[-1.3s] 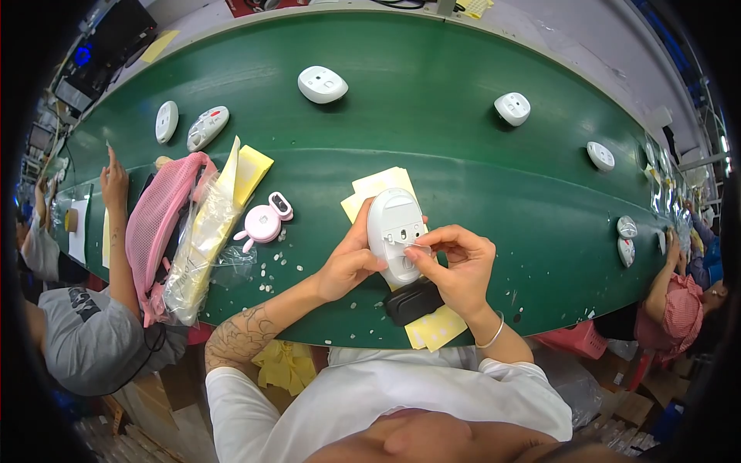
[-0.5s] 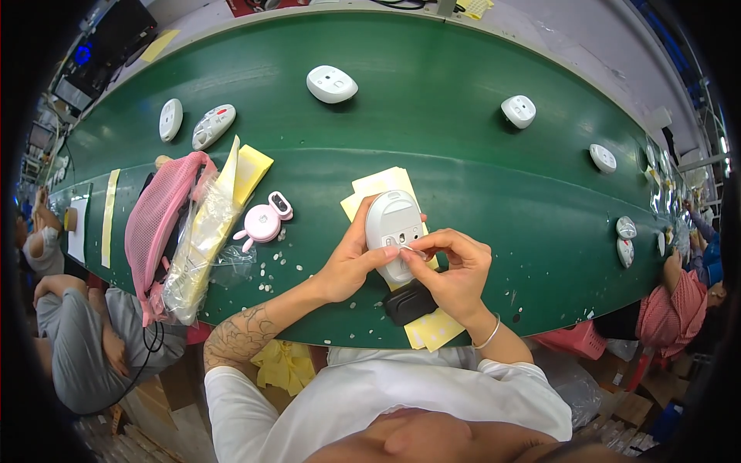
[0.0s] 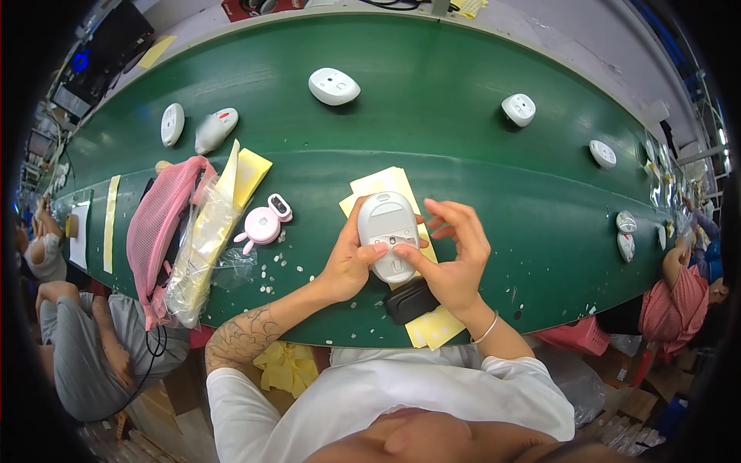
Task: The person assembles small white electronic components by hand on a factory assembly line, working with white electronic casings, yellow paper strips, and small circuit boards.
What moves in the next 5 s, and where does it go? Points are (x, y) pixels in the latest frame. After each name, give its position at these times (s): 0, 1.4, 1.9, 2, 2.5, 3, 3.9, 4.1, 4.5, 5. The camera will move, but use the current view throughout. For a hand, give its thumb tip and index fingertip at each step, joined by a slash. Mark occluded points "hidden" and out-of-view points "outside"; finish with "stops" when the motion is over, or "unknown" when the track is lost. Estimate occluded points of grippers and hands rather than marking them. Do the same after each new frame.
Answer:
white computer mouse: (388, 236) (380, 238) (403, 247) (406, 244) (402, 245) (404, 244) (410, 244) (412, 244) (449, 201) (499, 114)
left hand: (388, 240)/(395, 200) (401, 245)/(393, 207) (428, 271)/(428, 217) (428, 270)/(430, 215) (427, 264)/(426, 211) (428, 263)/(429, 214) (423, 235)/(436, 203) (424, 238)/(437, 205) (412, 237)/(428, 202) (407, 251)/(419, 242)
right hand: (404, 236)/(426, 209) (403, 233)/(398, 214) (414, 233)/(415, 220) (417, 229)/(419, 219) (423, 224)/(421, 222) (424, 221)/(422, 221) (429, 217)/(425, 219) (432, 218)/(427, 221) (478, 178)/(452, 176) (508, 97)/(508, 100)

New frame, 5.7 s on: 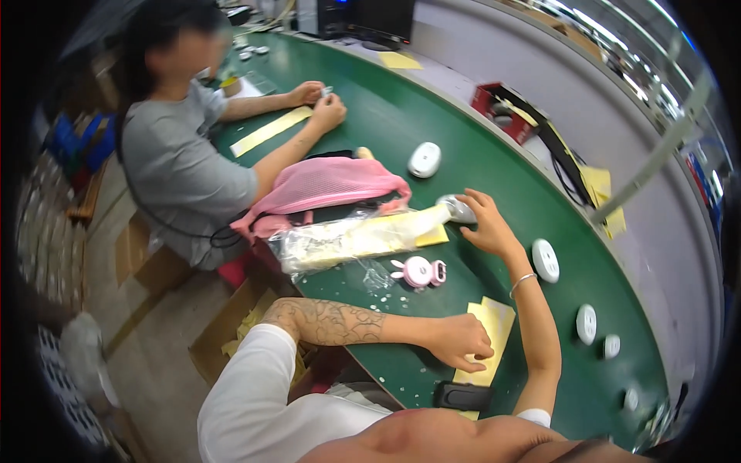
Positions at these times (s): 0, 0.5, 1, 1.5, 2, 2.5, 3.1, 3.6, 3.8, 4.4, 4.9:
white computer mouse: (459, 210) (447, 209) (474, 229) (579, 320) (537, 305) (517, 269) (483, 320) (451, 342) (459, 343) (312, 360) (229, 379)
black rectangular case: (463, 396) (463, 396) (463, 396) (463, 396) (463, 396) (463, 396) (463, 396) (463, 391) (495, 381) (506, 356) (489, 383)
empty yellow backing strip: (477, 359) (477, 359) (477, 359) (477, 359) (477, 359) (477, 359) (477, 359) (477, 359) (469, 369) (438, 381) (231, 346)
left hand: (480, 364)/(475, 355) (478, 368)/(472, 356) (479, 368)/(470, 357) (483, 344)/(479, 343) (493, 292)/(504, 299) (473, 256)/(495, 275) (513, 316)/(516, 308) (439, 350)/(468, 340) (433, 346)/(450, 351) (313, 373)/(356, 357) (237, 381)/(236, 376)
right hand: (465, 225)/(461, 196) (463, 224)/(460, 199) (493, 230)/(491, 217) (546, 297)/(509, 299) (519, 303)/(496, 301) (492, 333)/(501, 316) (515, 322)/(519, 301) (453, 407)/(472, 375) (482, 393)/(498, 364) (498, 364)/(514, 341) (476, 399)/(497, 369)

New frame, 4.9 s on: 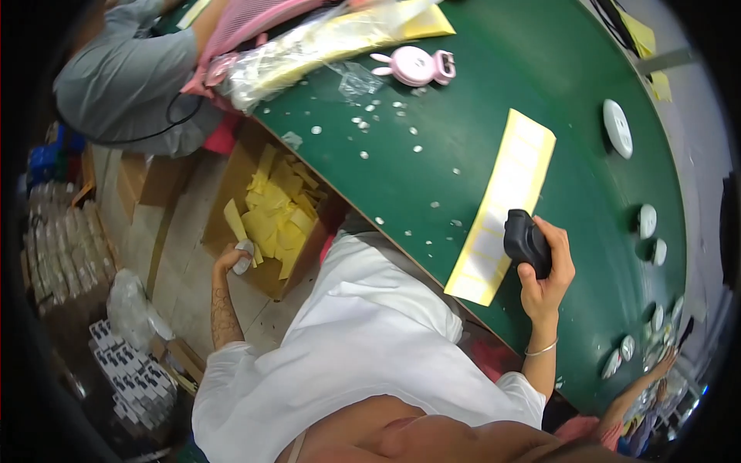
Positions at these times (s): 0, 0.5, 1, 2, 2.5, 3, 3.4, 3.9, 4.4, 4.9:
white computer mouse: (242, 257) (258, 246) hidden hidden (492, 104) (491, 111) (492, 111) (493, 121) (496, 117) (486, 114)
black rectangular case: (527, 243) (476, 281) (486, 268) stops
left hand: (248, 257)/(249, 251) (264, 262)/(276, 240) (100, 277)/(155, 343) (238, 130)/(279, 226) (495, 116)/(524, 97) (491, 123)/(522, 108) (491, 125)/(524, 112) (489, 139)/(517, 129) (491, 134)/(521, 124) (490, 128)/(505, 118)
right hand: (508, 264)/(537, 222) (458, 299)/(486, 257) (536, 192)/(550, 169) (529, 141)/(538, 132) (526, 136)/(534, 129) (522, 137)/(533, 128) (524, 136)/(529, 129) (526, 135)/(535, 125) (527, 133)/(533, 125) (529, 137)/(534, 132)

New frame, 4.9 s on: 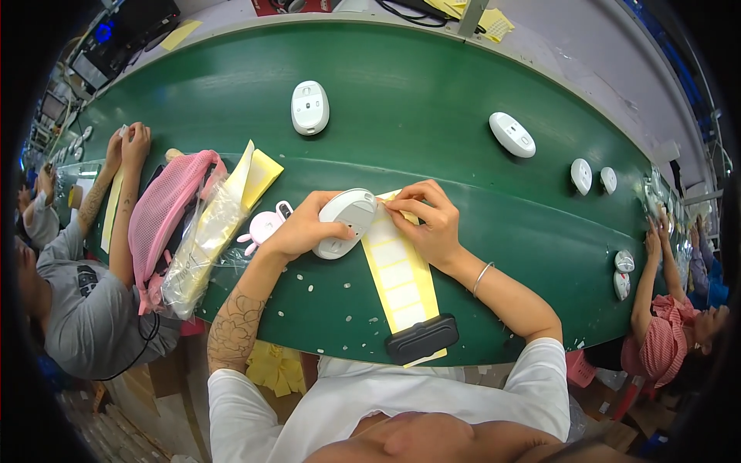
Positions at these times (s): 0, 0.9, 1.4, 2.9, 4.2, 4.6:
small white label sticker: (386, 204) (379, 219) (378, 218) (379, 222) (381, 229) (383, 239)
left hand: (352, 235)/(365, 208) (346, 234)/(352, 207) (345, 234)/(353, 211) (346, 233)/(354, 211) (346, 235)/(348, 209) (344, 230)/(347, 205)
right hand: (394, 208)/(394, 203) (393, 229)/(392, 224) (390, 221)/(392, 217) (394, 231)/(392, 225) (399, 237)/(396, 234) (399, 243)/(402, 240)

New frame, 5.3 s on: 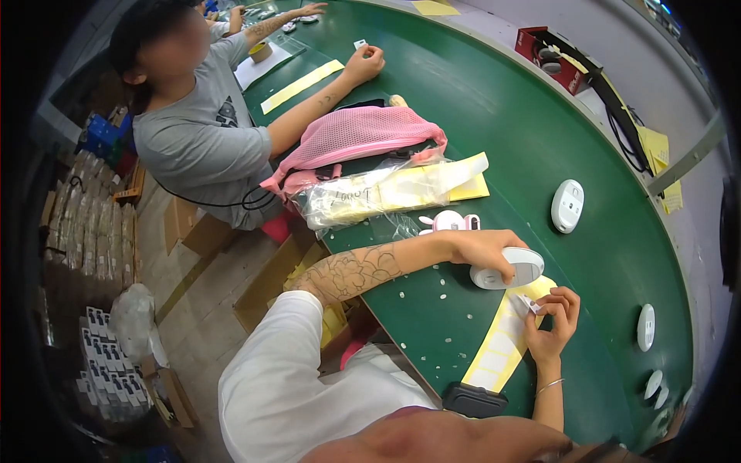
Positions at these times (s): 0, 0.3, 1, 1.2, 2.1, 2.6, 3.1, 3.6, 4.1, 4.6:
white computer mouse: (508, 269) (511, 260) (521, 252) (528, 272) (517, 319) stops
small white label sticker: (528, 304) (531, 301) (550, 304) (558, 322) (519, 334) (518, 335) (520, 336) (518, 337) stops
left hand: (508, 283)/(528, 270) (509, 277)/(533, 259) (534, 235)/(547, 239) (534, 239)/(552, 260) (523, 297)/(539, 295) unknown
right hand: (533, 311)/(542, 315) (536, 306)/(544, 311) (557, 313)/(563, 322) (564, 333)/(569, 342) (517, 339)/(536, 345) (512, 340)/(531, 346) (513, 340)/(530, 345) (511, 340)/(529, 347) (510, 340)/(526, 348) (511, 338)/(524, 343)

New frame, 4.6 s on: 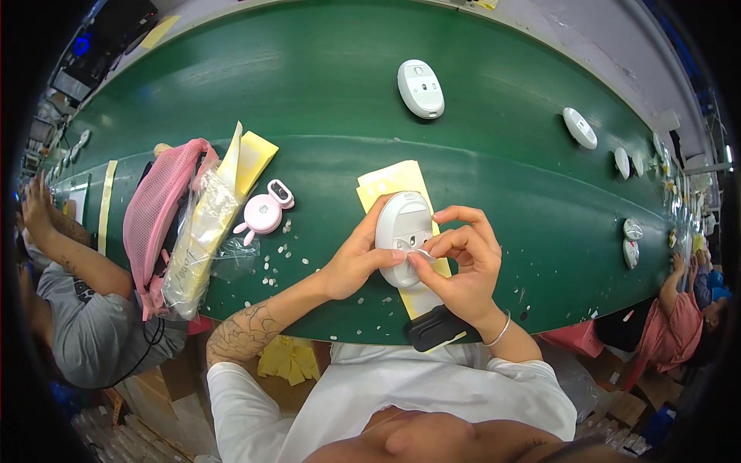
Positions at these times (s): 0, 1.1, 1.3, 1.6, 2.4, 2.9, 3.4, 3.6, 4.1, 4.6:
white computer mouse: (404, 238) (397, 239) (398, 241) (406, 247) (402, 243) (393, 243) (392, 241) (390, 241) (402, 173) (477, 106)
small white label sticker: (412, 249) (403, 244) (401, 246) (405, 251) (397, 240) (384, 244) (386, 233) (388, 230) hidden hidden
left hand: (401, 254)/(410, 199) (397, 245)/(408, 198) (397, 245)/(411, 200) (401, 251)/(414, 206) (392, 232)/(408, 195) (406, 250)/(404, 196) (387, 214)/(407, 192) (355, 192)/(404, 186) (361, 201)/(365, 164) (397, 220)/(400, 191)
right hand: (413, 257)/(430, 252) (416, 252)/(432, 245) (418, 247)/(439, 221) (408, 254)/(420, 208) (413, 248)/(410, 204) (398, 274)/(403, 204) (399, 263)/(405, 201) (402, 251)/(405, 199) (415, 167)/(411, 145) (461, 116)/(463, 107)

